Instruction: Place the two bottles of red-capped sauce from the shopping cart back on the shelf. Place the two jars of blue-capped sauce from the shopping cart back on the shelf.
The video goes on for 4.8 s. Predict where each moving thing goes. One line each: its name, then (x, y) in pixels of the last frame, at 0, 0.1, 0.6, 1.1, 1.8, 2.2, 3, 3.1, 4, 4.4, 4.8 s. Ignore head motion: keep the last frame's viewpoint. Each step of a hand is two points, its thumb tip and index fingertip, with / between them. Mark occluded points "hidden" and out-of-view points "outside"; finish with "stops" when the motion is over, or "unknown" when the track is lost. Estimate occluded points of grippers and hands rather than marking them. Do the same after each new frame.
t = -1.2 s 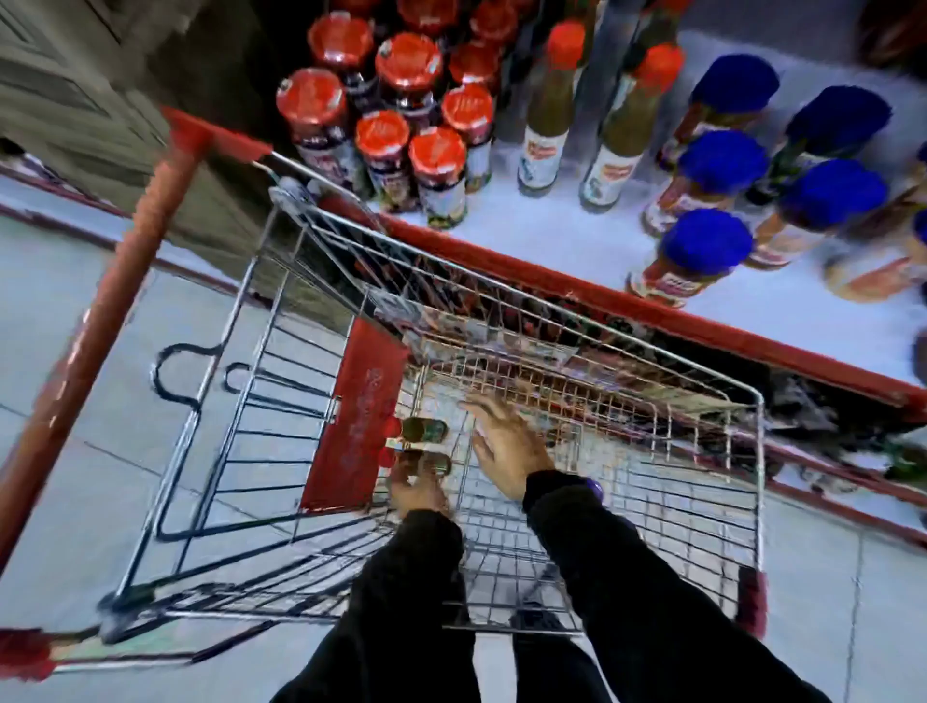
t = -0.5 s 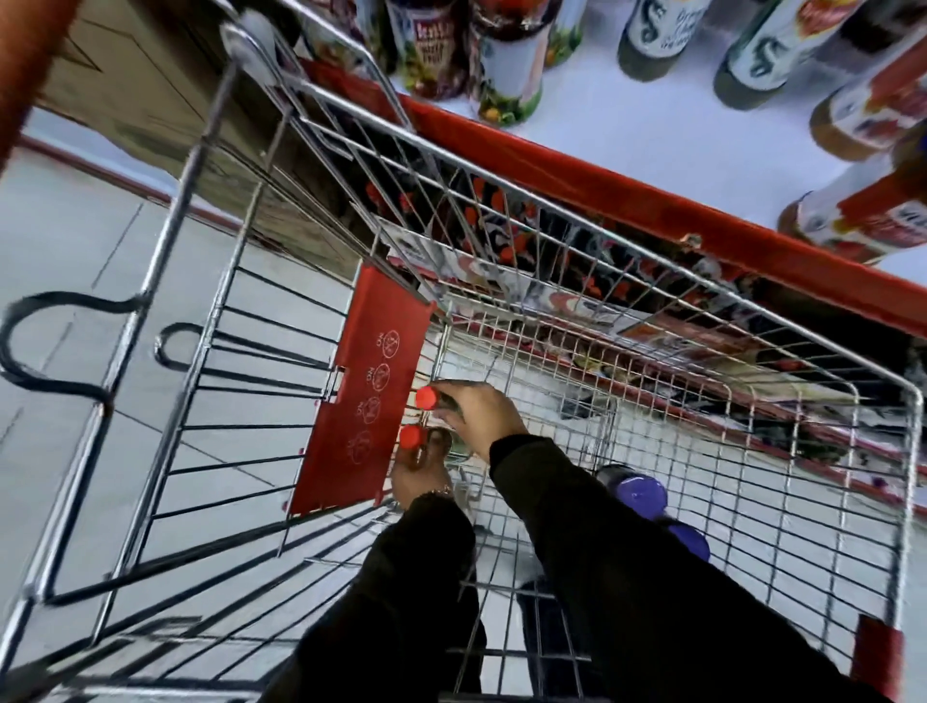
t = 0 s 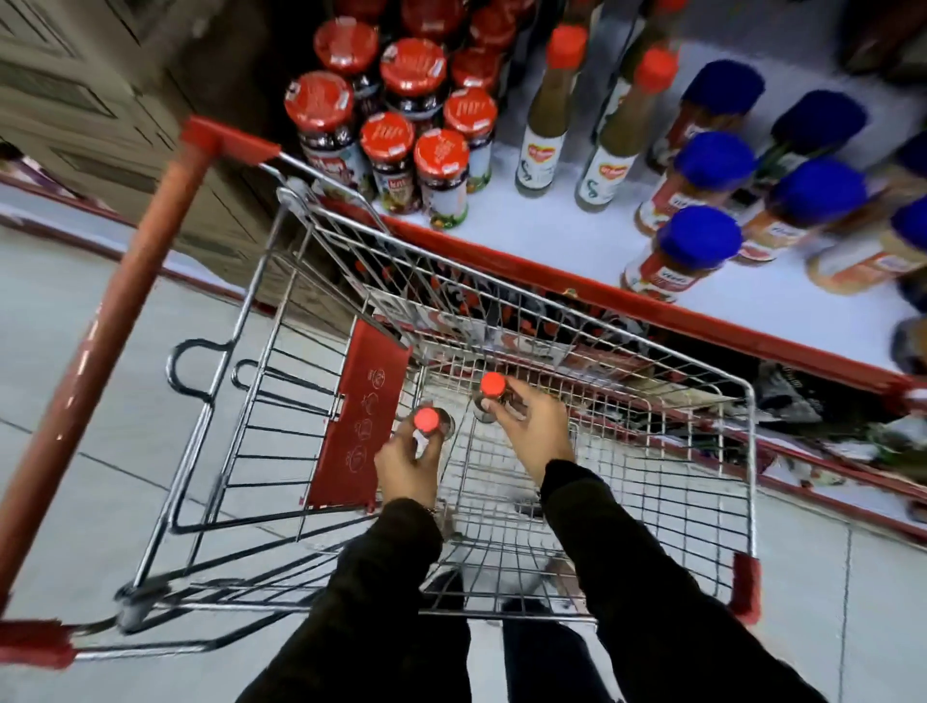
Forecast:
red-capped green sauce bottle: (433, 423) (440, 409) (501, 283) (537, 195) (513, 196) stops
red-capped green sauce bottle: (490, 396) (504, 386) (600, 278) (606, 218) (594, 220) stops
blue-capped jar with green label: (578, 487) (578, 487) (578, 487) (578, 487) (578, 487) (578, 487) (578, 488) (577, 487) (760, 388) (836, 285) (803, 285)
blue-capped jar of pale orange sauce: (611, 525) (611, 525) (611, 525) (611, 525) (611, 525) (611, 525) (612, 517) (618, 513) (877, 424) outside (883, 311)
left hand: (439, 430)/(428, 415) (451, 414)/(436, 395) (520, 268)/(495, 232) (564, 182)/(554, 145) (544, 258)/(526, 218) (572, 425)/(568, 391) (584, 508)/(575, 475) (587, 507)/(571, 472) (804, 428)/(737, 363) (863, 321)/(823, 257) (832, 317)/(793, 260)
right hand: (483, 404)/(495, 378) (496, 394)/(511, 366) (601, 272)/(616, 257) (608, 205)/(626, 187) (614, 302)/(638, 261) (636, 474)/(653, 433) (626, 539)/(620, 505) (630, 538)/(629, 504) (892, 459)/outside outside (912, 340)/outside

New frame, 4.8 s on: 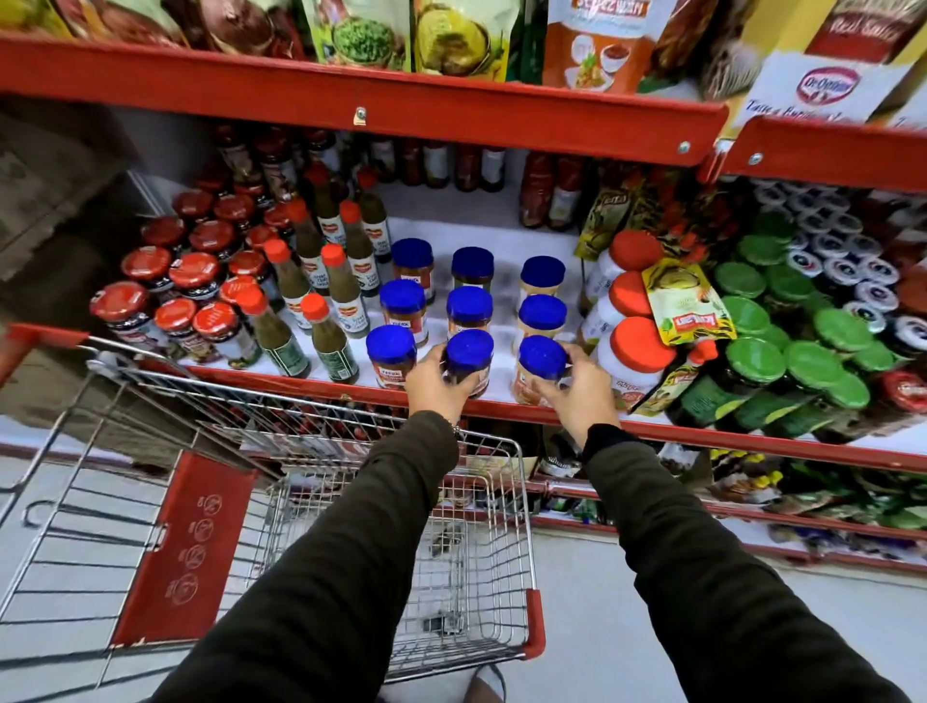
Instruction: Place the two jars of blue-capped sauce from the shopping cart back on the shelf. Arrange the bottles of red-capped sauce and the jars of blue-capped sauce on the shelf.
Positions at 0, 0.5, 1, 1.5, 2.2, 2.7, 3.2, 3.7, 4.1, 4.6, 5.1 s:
left hand: (481, 380)/(455, 347) (409, 370)/(400, 333) (261, 328)/(230, 296) (262, 322)/(255, 307) (252, 329)/(252, 308) (257, 326)/(250, 307) (264, 327)/(248, 313) (309, 358)/(285, 338) (416, 352)/(435, 359) (427, 332)/(460, 341) (451, 388)/(475, 397)
right hand: (533, 384)/(551, 351) (474, 356)/(508, 322) (300, 334)/(340, 298) (302, 332)/(320, 305) (304, 338)/(323, 320) (312, 339)/(328, 317) (304, 340)/(318, 316) (427, 341)/(435, 321) (484, 321)/(491, 334) (485, 339)/(475, 337) (578, 378)/(541, 394)

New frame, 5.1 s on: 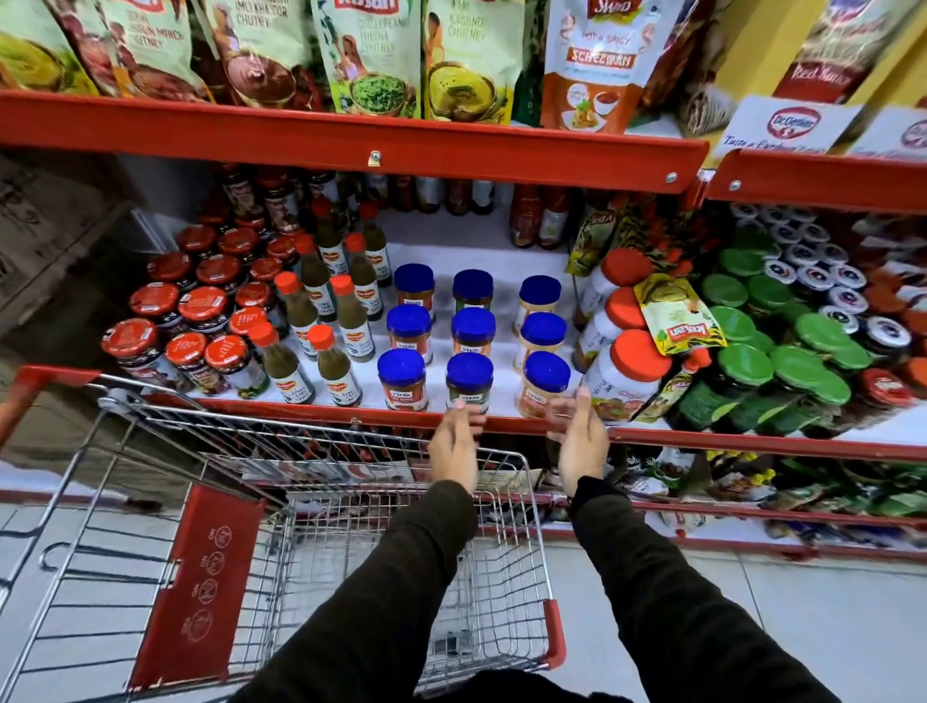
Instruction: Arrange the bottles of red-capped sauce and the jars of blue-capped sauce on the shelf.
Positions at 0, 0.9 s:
left hand: (464, 406)/(487, 413) (540, 368)/(559, 377)
right hand: (584, 390)/(549, 407) (551, 387)/(538, 386)

